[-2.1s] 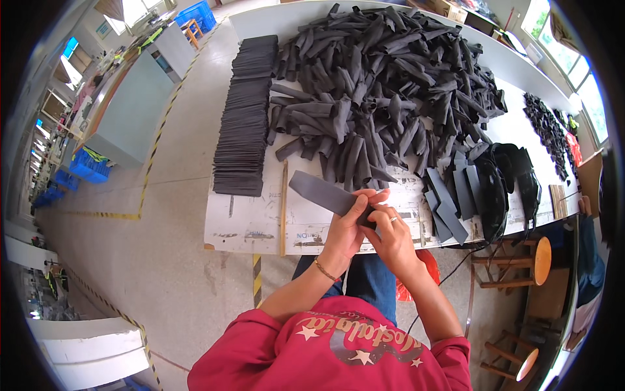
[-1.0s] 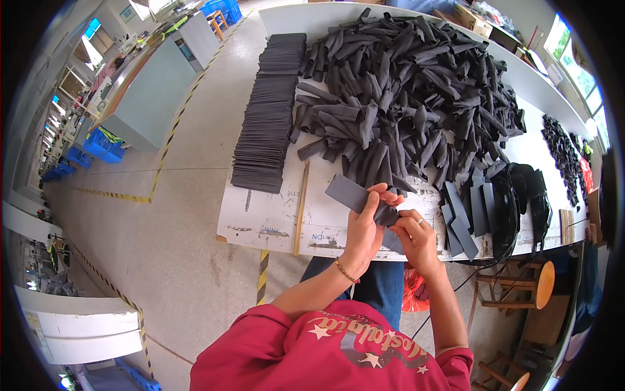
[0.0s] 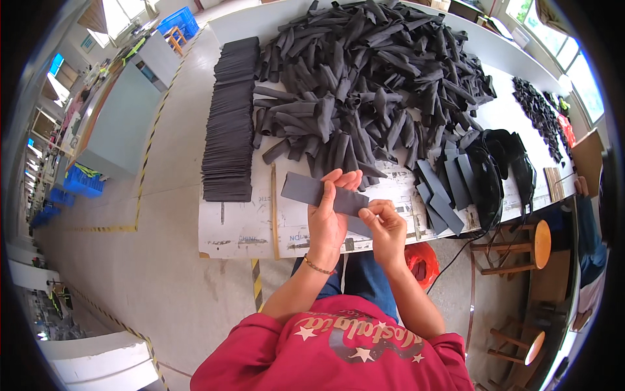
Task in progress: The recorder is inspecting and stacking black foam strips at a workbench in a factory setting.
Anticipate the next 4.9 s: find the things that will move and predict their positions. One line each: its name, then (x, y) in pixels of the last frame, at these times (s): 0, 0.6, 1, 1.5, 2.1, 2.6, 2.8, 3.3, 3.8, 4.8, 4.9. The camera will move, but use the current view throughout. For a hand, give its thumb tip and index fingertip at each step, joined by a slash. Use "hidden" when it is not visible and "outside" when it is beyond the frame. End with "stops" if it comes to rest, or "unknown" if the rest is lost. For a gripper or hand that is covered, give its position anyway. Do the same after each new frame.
dark gray fabric sleeve: (324, 195) (341, 199) (346, 204) (365, 226) stops
dark gray fabric sleeve: hidden hidden hidden hidden (314, 160) (323, 170) (328, 174) (326, 182) (326, 181) (337, 188) (337, 188)
flat black foam strip: (446, 213) (446, 213) (446, 213) (446, 213) (443, 209) (412, 214) (390, 217) (387, 214) (383, 216) (382, 210) (382, 209)
left hand: (327, 182)/(339, 170) (314, 191)/(318, 185) (315, 187)/(321, 183) (326, 176)/(323, 174) (315, 171)/(317, 171) (325, 177)/(332, 172) (331, 182)/(339, 173) (337, 183)/(342, 172) (335, 179)/(338, 179) (342, 183)/(349, 183) (343, 183)/(350, 182)
right hand: (361, 213)/(365, 210) (380, 207)/(384, 206) (385, 208)/(386, 211) (395, 226)/(396, 226) (441, 218)/(443, 208) (403, 224)/(417, 214) (381, 231)/(390, 215) (376, 228)/(376, 203) (379, 227)/(376, 209) (386, 219)/(380, 205) (389, 219)/(381, 203)

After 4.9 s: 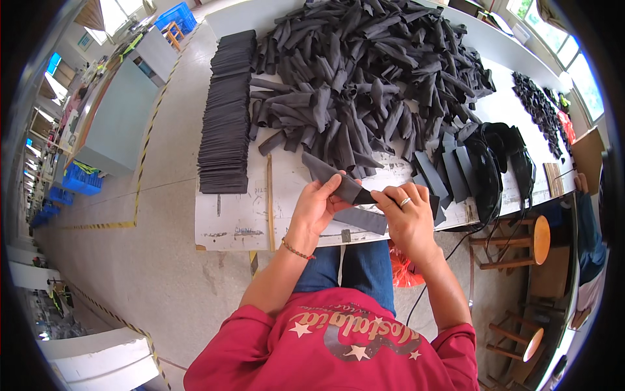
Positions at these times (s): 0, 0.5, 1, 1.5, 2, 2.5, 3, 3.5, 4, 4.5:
dark gray fabric sleeve: (331, 179) (322, 175) (313, 184) (313, 184) (321, 188) (324, 191) (321, 189) (325, 194) (332, 197) (339, 202)
flat black foam strip: (376, 198) (369, 197) (359, 207) (359, 206) (360, 204) hidden hidden hidden hidden hidden
left hand: (337, 174)/(344, 172) (343, 180)/(345, 166) (342, 182)/(355, 177) (341, 180)/(354, 174) (330, 176)/(342, 165) (329, 178)/(341, 169) (325, 176)/(337, 165) (315, 179)/(326, 166) (306, 185)/(316, 183) (303, 182)/(314, 181)
right hand: (384, 210)/(376, 193) (366, 211)/(371, 187) (359, 219)/(365, 202) (365, 221)/(370, 206) (363, 219)/(367, 209) (362, 214)/(367, 209) (355, 212)/(360, 208) (364, 199)/(369, 199) (371, 200)/(375, 199) (377, 195)/(376, 196)

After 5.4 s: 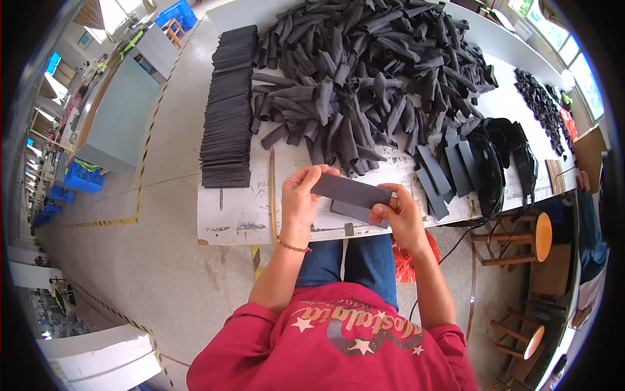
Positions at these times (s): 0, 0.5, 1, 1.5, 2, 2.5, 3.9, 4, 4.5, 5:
dark gray fabric sleeve: (352, 192) (344, 189) (368, 222) (371, 229) (368, 222) (367, 221) (364, 212) stops
dark gray fabric sleeve: (323, 102) (323, 102) (323, 102) (323, 102) (323, 102) (323, 102) (323, 90) (324, 91) (327, 109) (346, 153)
left hand: (317, 167)/(326, 167) (324, 177)/(328, 180) (356, 199)/(354, 199) (354, 203)/(358, 203) (359, 210)/(360, 213) (364, 214)/(363, 221) (330, 89)/(312, 87) (328, 95)/(314, 91) (314, 115)/(312, 111) (333, 152)/(332, 147)
right hand: (377, 206)/(379, 190) (385, 214)/(377, 203) (376, 202)/(372, 200) (377, 205)/(370, 203) (378, 201)/(373, 199) (380, 198)/(375, 196) (439, 190)/(440, 189) (438, 183)/(440, 182) (429, 177)/(434, 173) (446, 171)/(445, 162)

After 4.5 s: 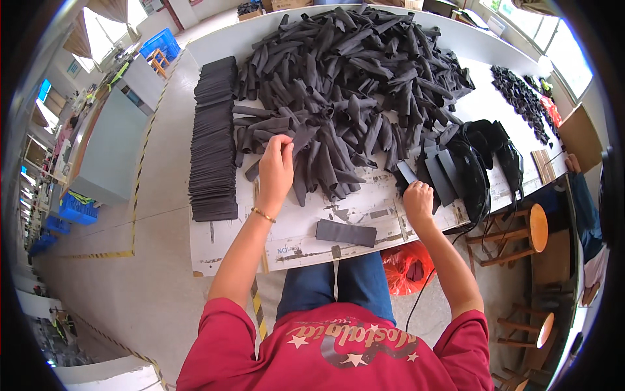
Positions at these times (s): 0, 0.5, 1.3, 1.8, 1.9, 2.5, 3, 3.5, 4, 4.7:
dark gray fabric sleeve: (301, 138) (322, 179) (342, 204) (334, 209) (331, 211) (336, 223) (306, 207) (317, 210) (317, 211) (303, 217)
flat black foam strip: (412, 180) (411, 182) (356, 245) (342, 257) (338, 263) (360, 229) (366, 224) (353, 228) (355, 223) (342, 237)
left hand: (290, 145)/(288, 142) (310, 180)/(309, 175) (326, 201)/(331, 196) (326, 214)/(340, 210) (325, 207)/(338, 203) (342, 232)/(344, 221) (311, 205)/(315, 201) (316, 204)/(320, 200) (327, 210)/(325, 199) (332, 210)/(345, 207)
right hand: (412, 190)/(417, 185) (426, 183)/(424, 174) (362, 213)/(357, 220) (350, 233)/(353, 231) (349, 236)/(351, 234) (363, 214)/(376, 216) (365, 239)/(371, 222) (362, 237)/(359, 225) (362, 231)/(358, 219) (341, 240)/(343, 228)

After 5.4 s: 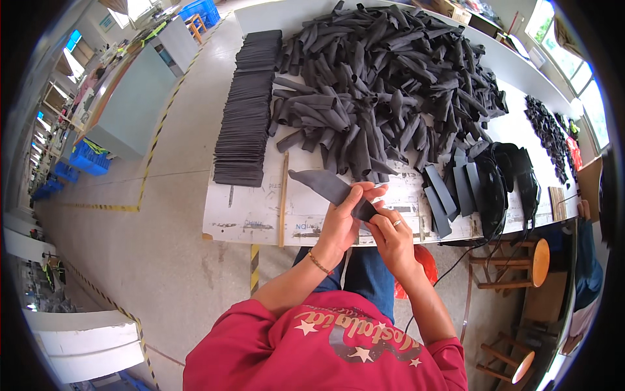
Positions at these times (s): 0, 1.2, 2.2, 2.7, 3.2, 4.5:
dark gray fabric sleeve: (331, 189) (359, 234) (360, 262) (362, 260) (369, 258) (319, 207)
flat black foam strip: (366, 211) hidden hidden hidden hidden (353, 234)
left hand: (358, 188)/(371, 188) (370, 245)/(379, 251) (371, 269)/(376, 275) (372, 273)/(380, 277) (375, 271)/(381, 275) (327, 196)/(338, 188)
right hand: (369, 226)/(373, 219) (397, 224)/(399, 219) (386, 252)/(379, 241) (412, 236)/(413, 228) (397, 243)/(394, 236) (356, 250)/(361, 242)

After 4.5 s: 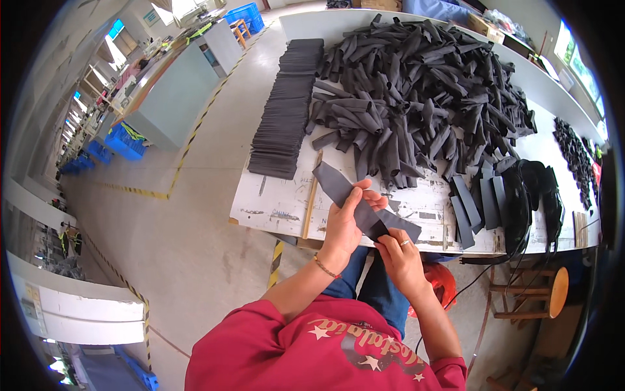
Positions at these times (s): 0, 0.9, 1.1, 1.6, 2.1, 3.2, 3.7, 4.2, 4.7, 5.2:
dark gray fabric sleeve: (347, 198) (346, 202) (345, 201) (341, 198) (348, 196) (360, 209) (397, 228) (393, 216) stops
dark gray fabric sleeve: (362, 160) (362, 160) (362, 160) (362, 160) (362, 160) (362, 160) (362, 160) (362, 160) (381, 149) (380, 176)
left hand: (356, 188)/(367, 183) (369, 197)/(382, 192) (369, 197)/(381, 192) (364, 194)/(378, 189) (356, 190)/(370, 181) (335, 188)/(338, 186) (341, 187)/(339, 183) (347, 159)/(348, 158) (378, 148)/(375, 146) (370, 163)/(369, 165)
right hand: (378, 247)/(384, 238) (390, 230)/(391, 227) (390, 229)/(390, 226) (386, 230)/(386, 225) (379, 220)/(383, 224) (388, 226)/(396, 217) (421, 248)/(429, 240) (437, 234)/(446, 230) (463, 206)/(465, 206) (394, 204)/(396, 189)

